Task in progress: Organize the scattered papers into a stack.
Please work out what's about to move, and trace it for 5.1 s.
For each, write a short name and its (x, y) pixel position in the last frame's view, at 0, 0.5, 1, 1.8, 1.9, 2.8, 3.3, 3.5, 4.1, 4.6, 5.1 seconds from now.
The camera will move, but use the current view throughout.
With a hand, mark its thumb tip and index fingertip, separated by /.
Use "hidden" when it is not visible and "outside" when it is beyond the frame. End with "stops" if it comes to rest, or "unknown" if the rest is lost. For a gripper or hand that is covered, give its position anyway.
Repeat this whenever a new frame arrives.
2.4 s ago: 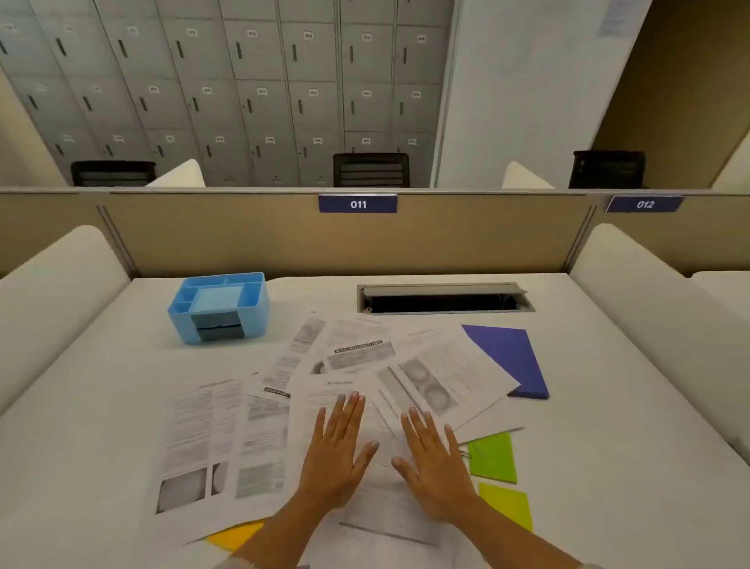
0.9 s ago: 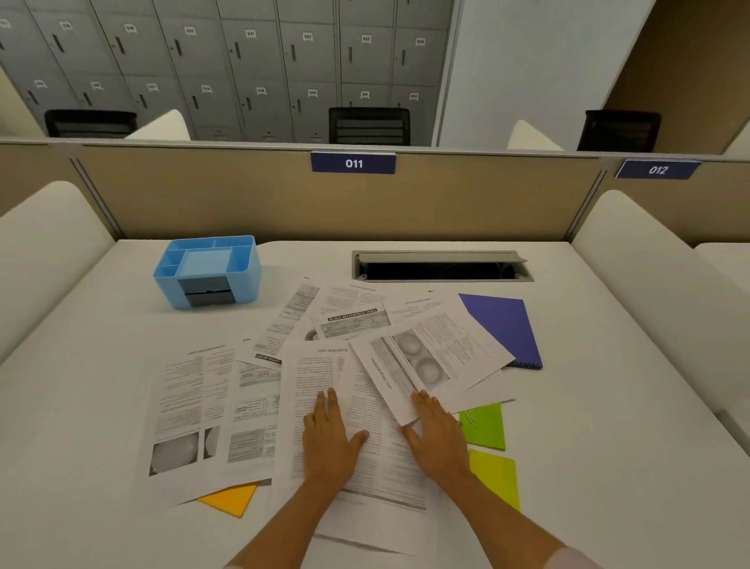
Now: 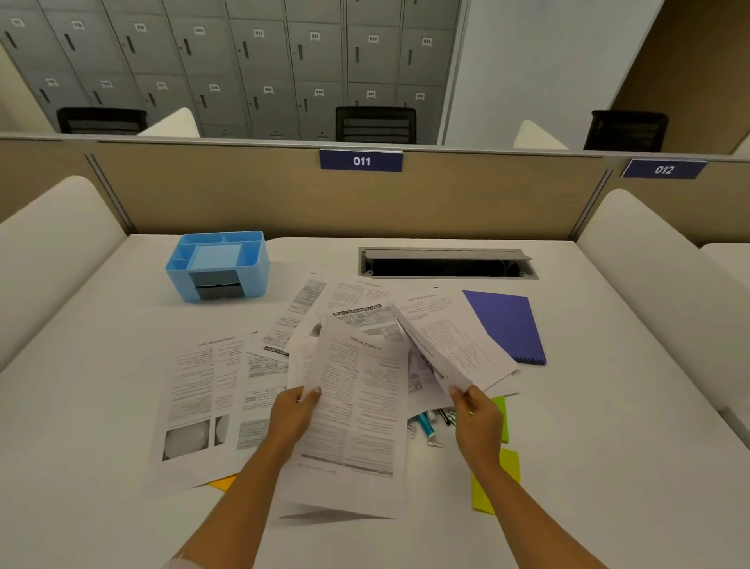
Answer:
printed sheet with dense text: (352, 417) (337, 425) (299, 369) (305, 379) (306, 380) (276, 407) (274, 394) (274, 396) (281, 468) (292, 487) (275, 463)
printed sheet with two round photos: (431, 348) (402, 365) (351, 408) (358, 405) (359, 405) (327, 404) (332, 408) (327, 409) (317, 354) (311, 345) (293, 391)
two-column text sheet: (463, 334) (463, 334) (463, 334) (463, 334) (463, 334) (446, 338) (389, 323) (365, 354) (345, 396) (349, 389) (346, 390)
left hand: (318, 388)/(323, 392) (301, 382)/(311, 391) (301, 384)/(303, 388) (312, 402)/(313, 396) (313, 404)/(315, 394) (275, 406)/(273, 392) (277, 407)/(278, 396) (274, 405)/(277, 396) (278, 405)/(283, 400) (281, 407)/(286, 398) (271, 402)/(277, 396)
right hand: (451, 391)/(452, 388) (413, 417)/(396, 405) (387, 464)/(373, 469) (396, 424)/(414, 394) (397, 424)/(410, 393) (442, 389)/(439, 371) (426, 374)/(409, 368) (420, 394)/(403, 400) (437, 382)/(422, 367) (389, 407)/(432, 370) (394, 382)/(392, 368)

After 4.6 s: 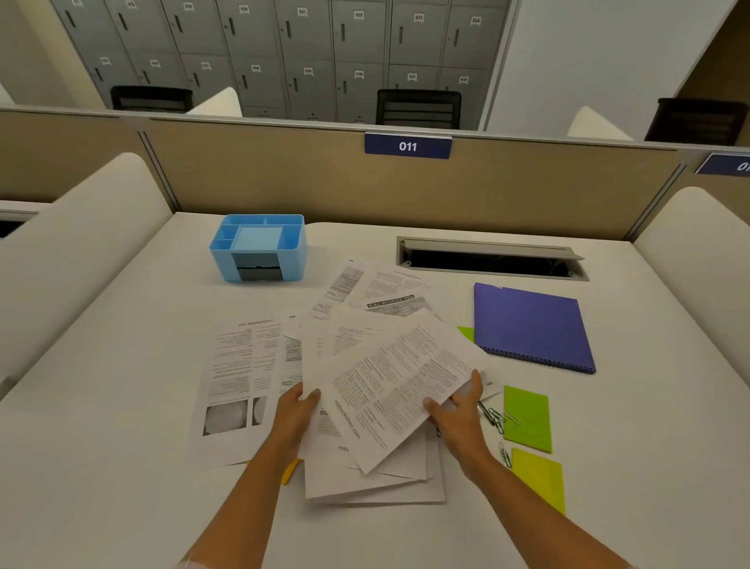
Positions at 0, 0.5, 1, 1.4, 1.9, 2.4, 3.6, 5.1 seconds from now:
printed sheet with dense text: (328, 475) (313, 450) hidden hidden hidden hidden hidden hidden
printed sheet with two round photos: (352, 334) (331, 380) hidden hidden hidden hidden hidden hidden
two-column text sheet: (396, 385) (394, 386) (380, 400) (383, 403) (393, 352) (392, 337) (330, 357) hidden
table sheet with black heading: (401, 307) (401, 307) (401, 307) (401, 307) (401, 307) (401, 307) (427, 342) (345, 334)
left hand: (319, 393)/(323, 385) (309, 388)/(315, 382) (352, 394)/(321, 377) (350, 397)/(323, 367) (337, 346)/(332, 334) (340, 327)/(337, 318) (285, 348)/(280, 345) (295, 343)/(306, 342)
right hand: (427, 404)/(474, 370) (433, 378)/(431, 364) (408, 397)/(427, 372) (421, 403)/(437, 380) (436, 354)/(430, 340) (437, 338)/(438, 321) (401, 403)/(429, 360) (301, 387)/(299, 363)

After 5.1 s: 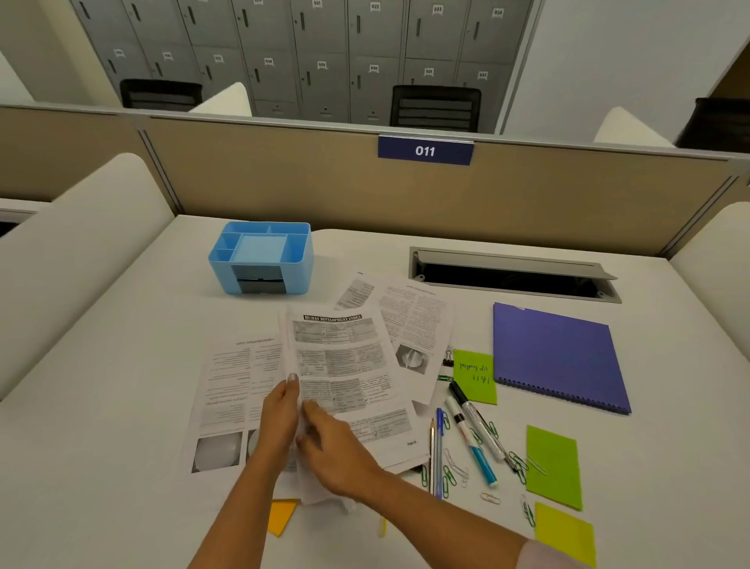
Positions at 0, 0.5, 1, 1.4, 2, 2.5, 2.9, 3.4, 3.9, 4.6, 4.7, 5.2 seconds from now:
printed sheet with two eye photos: (410, 328) (411, 327) (418, 323) (437, 290) (352, 395) (350, 397) (348, 396) (344, 398) (350, 394) (370, 386) (375, 395) (455, 404)
left hand: (295, 375)/(307, 372) (307, 388)/(304, 374) (305, 391)/(302, 376) (305, 395)/(303, 381) (300, 381)/(301, 375) (308, 394)/(292, 374) (307, 396)/(290, 375) (306, 399)/(289, 379) (311, 389)/(298, 369) (329, 378)/(321, 360) (334, 381)/(324, 363) (401, 413)/(393, 385)
right hand: (299, 428)/(298, 397) (408, 372)/(440, 351) (434, 346)/(441, 343) (485, 336)/(487, 324) (411, 415)/(411, 404) (410, 386)/(409, 379) (408, 366)/(401, 378) (422, 364)/(419, 364) (401, 380)/(408, 371) (411, 394)/(406, 382) (420, 393)/(417, 378) (499, 402)/(511, 382)

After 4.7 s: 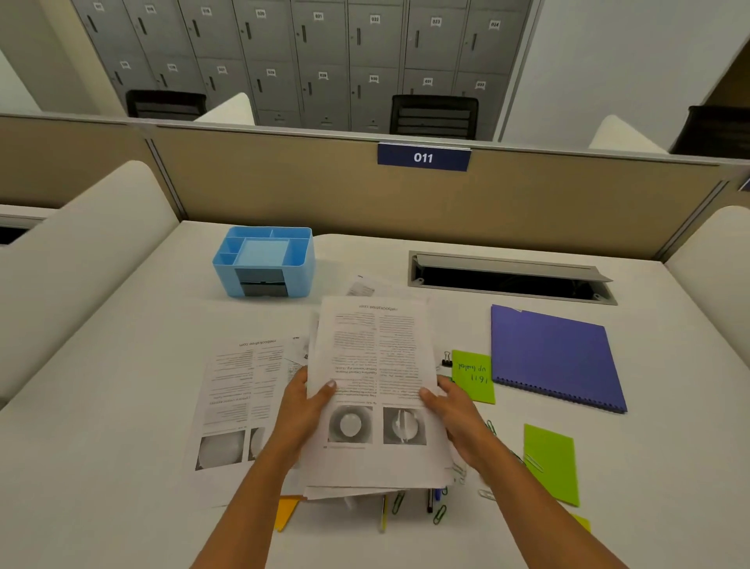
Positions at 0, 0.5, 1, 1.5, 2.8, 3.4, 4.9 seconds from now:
printed sheet with two eye photos: (375, 393) (454, 403) (463, 416) (469, 408) stops
printed sheet with receipts table: (369, 287) (369, 287) (369, 287) (355, 332) (340, 399) (306, 429) (236, 417)
printed sheet with grey tables: (293, 358) (293, 358) (293, 358) (293, 358) (327, 466) (319, 492) hidden
printed sheet with dark photos: (237, 413) (237, 413) (237, 413) (237, 413) (237, 413) (237, 413) (245, 502)
left hand: (334, 379)/(325, 362) (400, 411)/(392, 383) (384, 402)/(370, 378) (324, 413)/(304, 384) (281, 402)/(273, 395) (278, 408)/(277, 395) (217, 405)/(209, 393)
right hand: (419, 391)/(416, 377) (496, 401)/(509, 381) (486, 407)/(507, 384) (379, 377)/(387, 360) (400, 427)/(400, 395) (378, 446)/(382, 416) (297, 441)/(311, 398)

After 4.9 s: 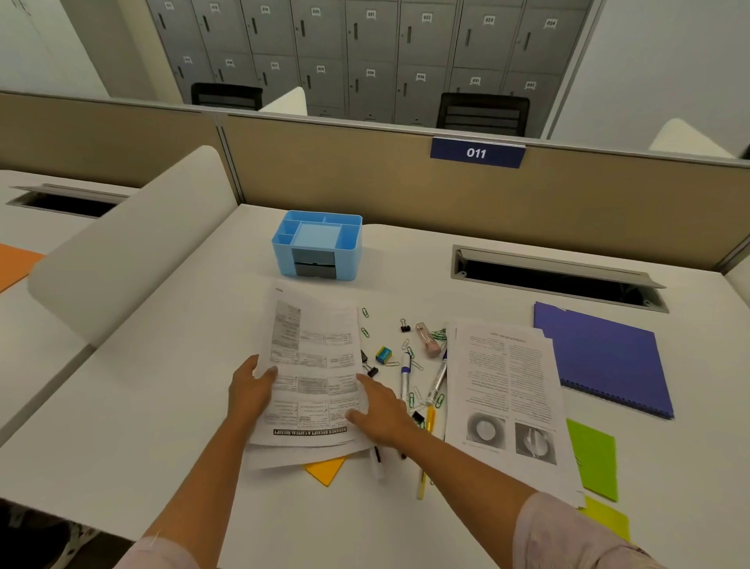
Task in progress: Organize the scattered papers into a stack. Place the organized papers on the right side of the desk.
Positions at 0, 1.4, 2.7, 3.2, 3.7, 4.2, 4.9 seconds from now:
printed sheet with receipts table: (313, 366) (507, 398) (594, 366) outside outside outside outside
left hand: (274, 368)/(266, 358) (473, 396)/(459, 379) (533, 366)/(534, 346) (654, 400)/(664, 378) outside outside outside
right hand: (346, 408)/(358, 372) (556, 413)/(555, 405) (664, 399)/(655, 390) outside outside outside outside

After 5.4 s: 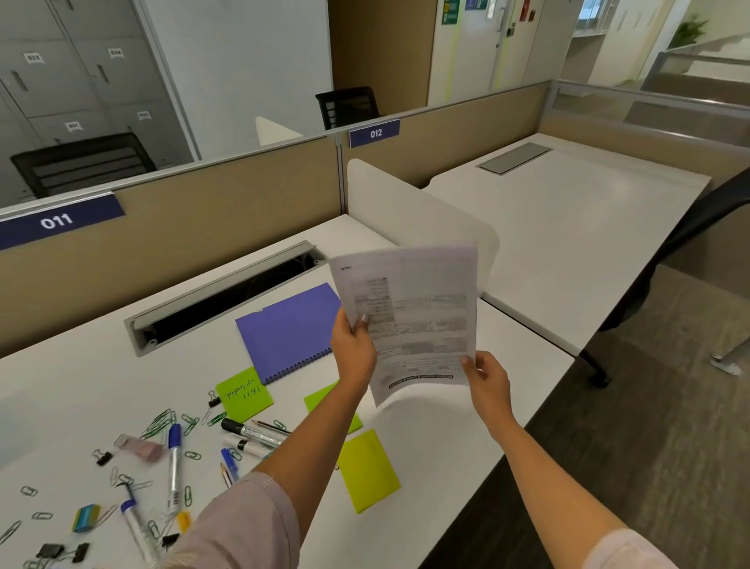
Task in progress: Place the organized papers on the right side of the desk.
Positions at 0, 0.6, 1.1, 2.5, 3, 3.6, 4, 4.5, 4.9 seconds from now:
printed sheet with receipts table: (412, 320) (392, 316) (417, 302) (416, 300) (420, 312) (421, 315) (413, 316) (417, 357) (425, 379)
left hand: (361, 313)/(362, 302) (353, 315)/(344, 317) (345, 305)/(333, 302) (373, 281)/(377, 274) (375, 271)/(379, 269) (381, 283)/(382, 275) (365, 283)/(367, 275) (363, 326)/(354, 318) (376, 363)/(349, 350)
right hand: (463, 356)/(461, 358) (451, 365)/(449, 357) (472, 339)/(476, 320) (465, 290)/(460, 282) (470, 285)/(464, 283) (462, 304)/(461, 293) (448, 357)/(444, 345) (480, 357)/(484, 353) (485, 364)/(489, 359)

